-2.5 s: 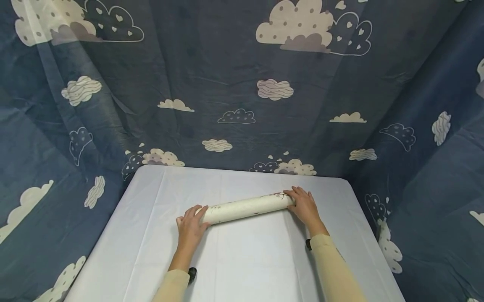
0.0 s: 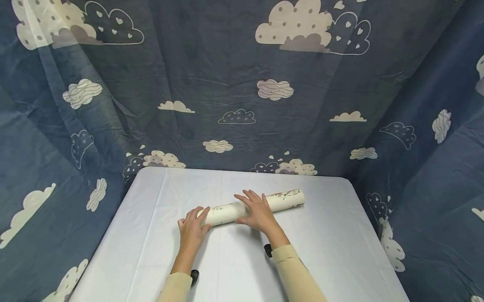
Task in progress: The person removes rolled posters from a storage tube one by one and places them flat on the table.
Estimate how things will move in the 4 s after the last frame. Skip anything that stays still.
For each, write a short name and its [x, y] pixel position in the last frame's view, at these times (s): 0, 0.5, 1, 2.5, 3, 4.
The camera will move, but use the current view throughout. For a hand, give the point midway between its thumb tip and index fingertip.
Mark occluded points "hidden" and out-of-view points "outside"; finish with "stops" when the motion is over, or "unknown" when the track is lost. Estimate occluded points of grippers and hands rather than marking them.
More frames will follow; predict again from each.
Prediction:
left hand: [218, 214] [218, 215] [218, 215] [214, 216] [205, 214] [205, 220]

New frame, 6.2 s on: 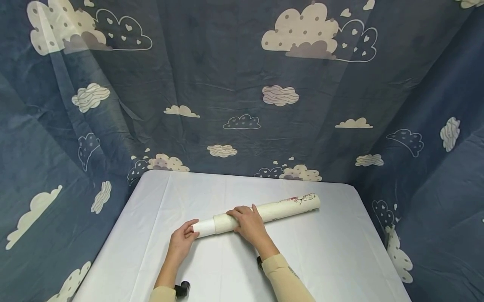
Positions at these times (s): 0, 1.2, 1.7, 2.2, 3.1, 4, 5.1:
cream storage tube with blossom print: [267, 213] [272, 212] [274, 212] [276, 212] [280, 211] [284, 211] [287, 210]
left hand: [206, 225] [201, 224] [200, 224] [200, 224] [199, 224] stops
right hand: [238, 221] [243, 219] [245, 218] [247, 218] [250, 217] [255, 216] [258, 215]

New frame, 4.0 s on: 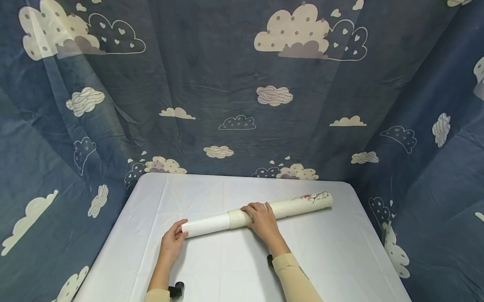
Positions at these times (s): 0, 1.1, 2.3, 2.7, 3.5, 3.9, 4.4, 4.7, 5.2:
cream storage tube with blossom print: [281, 210] [284, 209] [288, 208] [289, 208] [290, 208] [292, 207] [294, 207] stops
left hand: [195, 224] [194, 223] [190, 225] [189, 225] [188, 226] [187, 225] stops
right hand: [252, 216] [256, 215] [259, 213] [261, 213] [262, 213] [264, 213] stops

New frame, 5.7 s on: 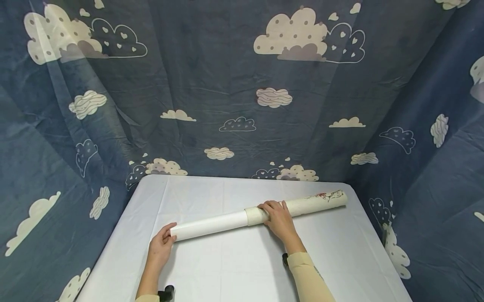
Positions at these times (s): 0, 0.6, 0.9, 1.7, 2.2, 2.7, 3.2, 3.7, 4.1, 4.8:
cream storage tube with blossom print: [296, 208] [298, 207] [299, 207] [300, 207] [301, 207] [303, 207] [307, 208] [311, 208] [315, 214] [314, 235]
rolled white poster: [209, 226] [208, 226] [208, 227] [207, 227] [206, 228] [206, 228] [205, 229] [202, 230] [204, 236] [209, 241]
left hand: [183, 228] [180, 229] [179, 229] [175, 231] [172, 232] [171, 233] [165, 233] [158, 233] [159, 234] [166, 227]
right hand: [269, 213] [270, 213] [271, 213] [272, 213] [274, 213] [275, 213] [279, 211] [282, 211] [280, 210] [277, 210]

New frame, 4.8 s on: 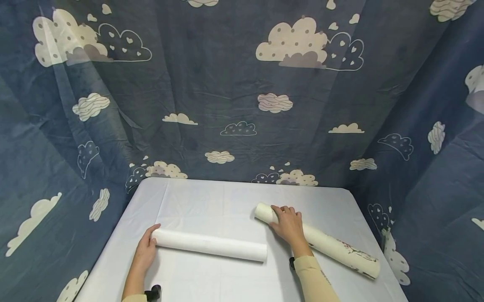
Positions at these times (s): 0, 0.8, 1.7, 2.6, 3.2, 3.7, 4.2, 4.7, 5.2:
cream storage tube with blossom print: [314, 239] [313, 242] [313, 242] [313, 242] [312, 242] [309, 240] [299, 232] [287, 223] [276, 214]
left hand: [165, 230] [174, 224] [174, 225] unknown
right hand: [277, 214] [277, 212] [303, 218] [323, 235] [322, 242] [318, 239] [309, 231] [298, 222] [288, 213]

